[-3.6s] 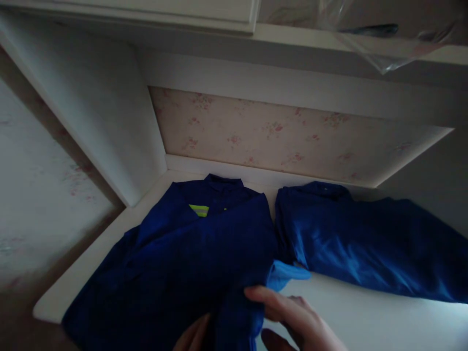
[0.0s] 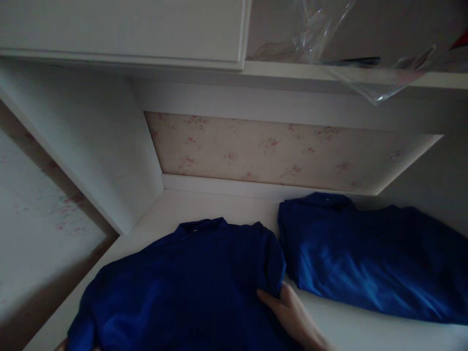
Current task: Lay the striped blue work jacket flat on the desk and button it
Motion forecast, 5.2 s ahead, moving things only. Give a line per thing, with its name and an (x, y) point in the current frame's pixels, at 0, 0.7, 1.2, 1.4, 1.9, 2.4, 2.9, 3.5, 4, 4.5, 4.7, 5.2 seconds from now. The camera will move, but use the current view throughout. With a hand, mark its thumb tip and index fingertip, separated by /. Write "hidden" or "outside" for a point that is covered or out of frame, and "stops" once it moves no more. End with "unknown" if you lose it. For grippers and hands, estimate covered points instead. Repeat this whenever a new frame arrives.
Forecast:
blue work jacket with reflective stripe: (186, 292) (382, 250) (380, 254) stops
right hand: (260, 288)/(256, 277) (453, 227)/outside (289, 282)/(281, 284) (260, 273)/(255, 277) stops

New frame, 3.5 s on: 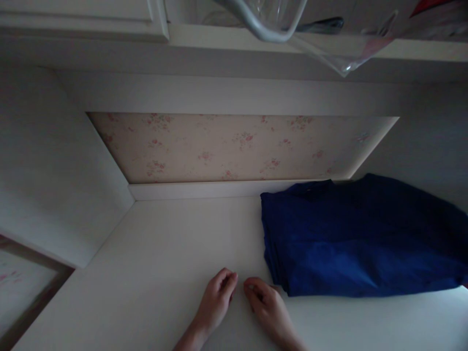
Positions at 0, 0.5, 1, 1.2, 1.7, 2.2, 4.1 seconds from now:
blue work jacket with reflective stripe: (357, 239) (357, 239) (357, 239) (357, 239) (357, 239) (357, 239) (273, 293)
left hand: (238, 274)/(234, 289) (238, 274)/(235, 290) (238, 275)/(235, 290) (239, 274)/(235, 290) (240, 275)/(236, 291) (240, 276)/(236, 291) (156, 280)/(153, 277)
right hand: (245, 286)/(242, 290) (246, 286)/(242, 290) (245, 286)/(242, 291) (246, 285)/(242, 290) (246, 285)/(243, 291) (245, 285)/(242, 290) (422, 317)/(396, 307)

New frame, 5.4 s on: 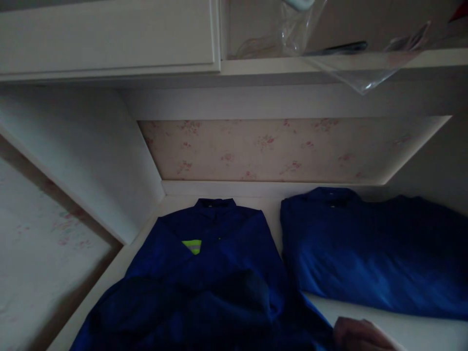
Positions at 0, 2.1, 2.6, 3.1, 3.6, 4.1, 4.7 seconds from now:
blue work jacket with reflective stripe: hidden (190, 274) (196, 269) (209, 260) stops
blue work jacket with reflective stripe: (373, 253) (373, 253) (373, 253) (373, 253) (395, 247) (332, 285) (292, 281)

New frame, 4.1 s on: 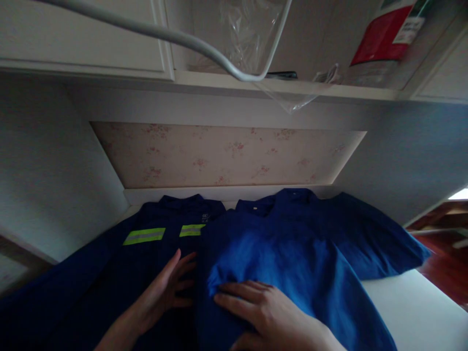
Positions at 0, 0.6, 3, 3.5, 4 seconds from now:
blue work jacket with reflective stripe: (285, 278) (250, 279) (139, 337) (123, 334) (116, 332)
left hand: (178, 251)/(195, 252) (198, 271)/(200, 264) (148, 293)/(149, 268) (85, 311)/(92, 305) (84, 331)/(72, 316)
right hand: (246, 326)/(219, 292) (303, 238)/(310, 231) outside (225, 260)/(217, 257) (174, 317)/(166, 279)

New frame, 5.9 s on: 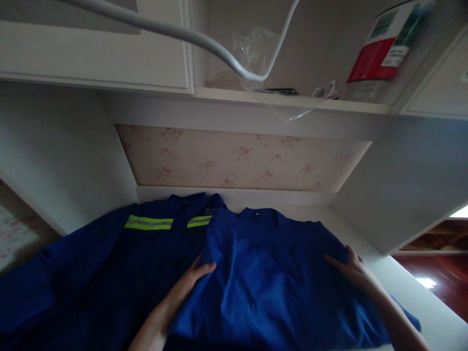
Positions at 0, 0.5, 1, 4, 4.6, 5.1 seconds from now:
blue work jacket with stripe and white logo: (282, 283) (249, 264) (176, 253) (165, 276) (166, 279) (167, 282)
left hand: (213, 264)/(218, 255) (179, 258)/(179, 231) (101, 262)/(101, 246) (31, 314)/(40, 303) unknown
right hand: (324, 250)/(341, 243) (309, 215)/(317, 205) (232, 227)/(227, 230) (189, 280)/(187, 264) (255, 253)/(254, 244) (250, 255)/(248, 266)

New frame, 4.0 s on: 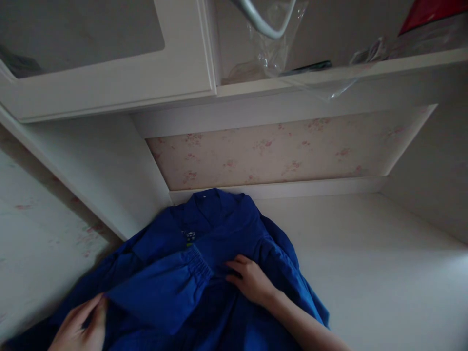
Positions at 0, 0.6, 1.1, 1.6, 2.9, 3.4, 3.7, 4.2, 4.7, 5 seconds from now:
blue work jacket with stripe and white logo: (205, 273) (207, 275) (209, 279) (220, 275) (216, 254) stops
right hand: (230, 277)/(226, 262) (297, 249)/(293, 239) (292, 251)/(292, 264) (395, 288)/(380, 278) (290, 239)/(284, 245) (288, 236)/(286, 249) stops

